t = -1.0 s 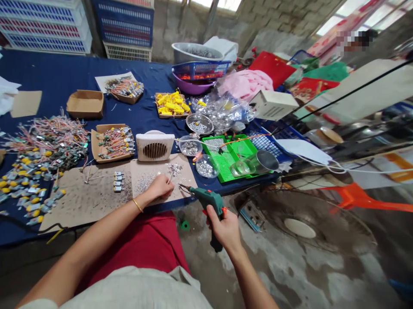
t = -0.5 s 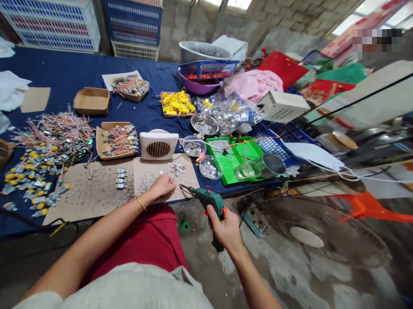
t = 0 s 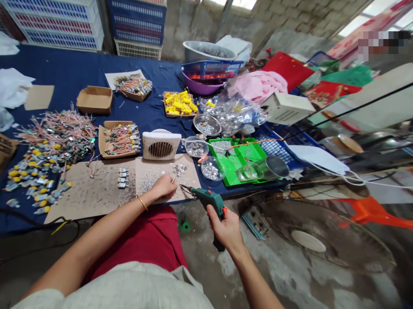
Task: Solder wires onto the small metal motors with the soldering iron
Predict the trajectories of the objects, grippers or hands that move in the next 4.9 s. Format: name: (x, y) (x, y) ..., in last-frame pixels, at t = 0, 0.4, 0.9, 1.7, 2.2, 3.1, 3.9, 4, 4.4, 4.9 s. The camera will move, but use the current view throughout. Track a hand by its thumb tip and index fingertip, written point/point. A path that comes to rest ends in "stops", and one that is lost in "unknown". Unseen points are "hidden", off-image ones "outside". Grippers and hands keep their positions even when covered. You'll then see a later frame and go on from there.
green soldering gun: (212, 202) (211, 201) (213, 201) (215, 203) (216, 201) (204, 195) (206, 198) (206, 198) (210, 201) (182, 179)
left hand: (176, 188)/(174, 193) (176, 187)/(174, 193) (176, 188)/(174, 193) (175, 188)/(174, 193) (157, 187)/(154, 191) (157, 184)/(156, 186) (160, 184)/(159, 190) (159, 183)/(159, 190) (159, 183)/(161, 183) (164, 188)/(166, 188)
right hand: (208, 205)/(208, 213) (206, 205)/(206, 211) (209, 207)/(209, 213) (209, 208)/(210, 216) (210, 205)/(211, 217) (201, 198)/(199, 211) (204, 201)/(200, 210) (204, 201)/(200, 211) (209, 204)/(204, 213) (191, 178)/(178, 177)

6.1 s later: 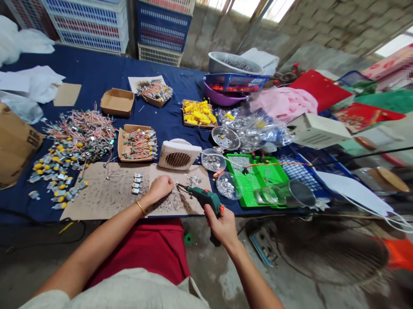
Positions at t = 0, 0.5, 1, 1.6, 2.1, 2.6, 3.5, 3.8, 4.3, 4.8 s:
green soldering gun: (208, 199) (207, 198) (203, 199) (207, 200) (209, 205) (207, 202) (204, 203) (218, 210) (229, 215) (230, 215)
right hand: (205, 205)/(208, 217) (204, 204)/(208, 216) (199, 205)/(202, 211) (204, 206)/(207, 216) (207, 211)/(208, 222) (204, 208)/(207, 220) (200, 209)/(203, 215) (214, 216)/(215, 225) (225, 219)/(221, 231) (226, 220)/(221, 230)

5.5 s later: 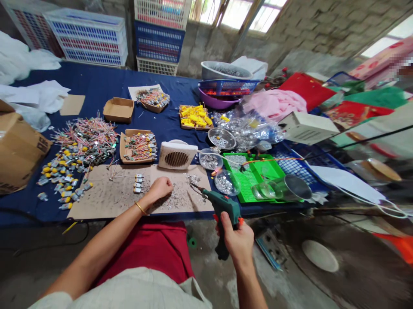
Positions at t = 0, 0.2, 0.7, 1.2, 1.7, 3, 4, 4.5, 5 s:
green soldering gun: (225, 207) (229, 212) (186, 191) (165, 194) (164, 189) (157, 184) (171, 186) (182, 194) (179, 201)
pink wire lead with small board: (112, 175) (112, 175) (116, 186) (121, 183) stops
left hand: (169, 189)/(170, 191) (154, 191)/(153, 191) (115, 193)/(118, 187) (127, 187)/(128, 189) (131, 185)/(131, 188) (129, 185)/(130, 188) (129, 185)/(131, 188) (121, 187)/(124, 187) (127, 196)/(132, 198)
right hand: (221, 212)/(220, 225) (224, 214)/(222, 228) (183, 196)/(183, 209) (163, 200)/(170, 216) (162, 194)/(169, 209) (153, 191)/(164, 197) (168, 191)/(178, 204) (180, 197)/(182, 210) (177, 206)/(180, 220)

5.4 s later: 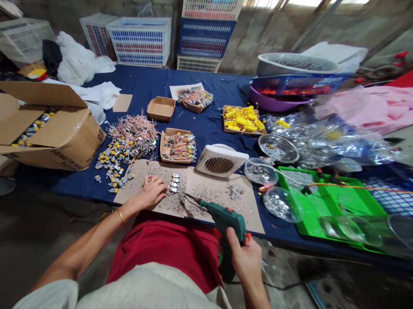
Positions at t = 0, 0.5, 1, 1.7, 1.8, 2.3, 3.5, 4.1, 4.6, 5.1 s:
green soldering gun: (227, 220) (219, 216) (214, 215) (204, 209) (203, 209) (200, 206) (201, 208) (198, 208) (199, 210) (208, 211)
right hand: (225, 226)/(223, 237) (217, 223)/(216, 233) (213, 221)/(213, 235) (201, 217)/(203, 226) (200, 216)/(201, 223) (196, 213)/(198, 217) (197, 217)/(199, 219) (194, 216)/(196, 218) (194, 219)/(196, 218) (204, 219)/(209, 229)

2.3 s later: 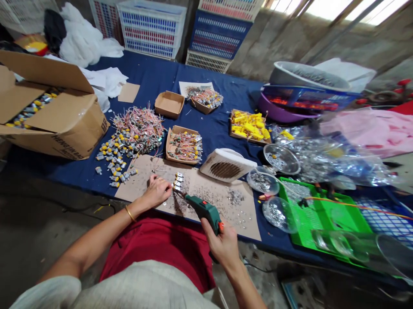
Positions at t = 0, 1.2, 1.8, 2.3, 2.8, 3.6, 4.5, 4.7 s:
green soldering gun: (206, 211) (208, 213) (204, 213) (205, 215) (214, 217) (215, 217) (226, 219) (234, 220)
right hand: (203, 218)/(202, 222) (204, 222)/(203, 224) (200, 221)/(200, 223) (200, 224)/(201, 223) (211, 226)/(213, 235) (213, 226)/(212, 228) (224, 226)/(222, 240) (231, 227)/(228, 241)

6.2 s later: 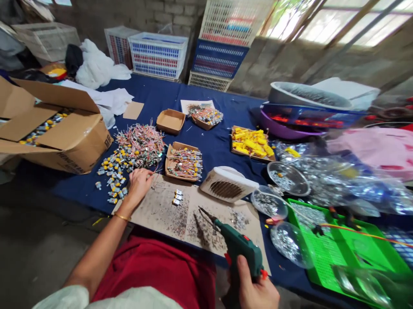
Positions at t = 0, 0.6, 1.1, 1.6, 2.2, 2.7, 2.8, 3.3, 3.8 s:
green soldering gun: (241, 247) (238, 246) (242, 255) outside (304, 306) (308, 302) (312, 305) outside (288, 294)
pink wire lead with small board: (154, 178) (148, 197) (154, 190) (154, 177) stops
left hand: (151, 174)/(152, 173) (149, 205)/(146, 197) (148, 196)/(148, 196) (225, 249)/(223, 248) (219, 230)/(218, 234) (226, 225)/(224, 225) (229, 226)/(228, 224) (222, 230)/(221, 231) (214, 228)/(215, 228)
right hand: (236, 252)/(235, 270) (233, 253)/(231, 272) (241, 263)/(237, 280) outside outside outside outside outside (290, 308)/outside

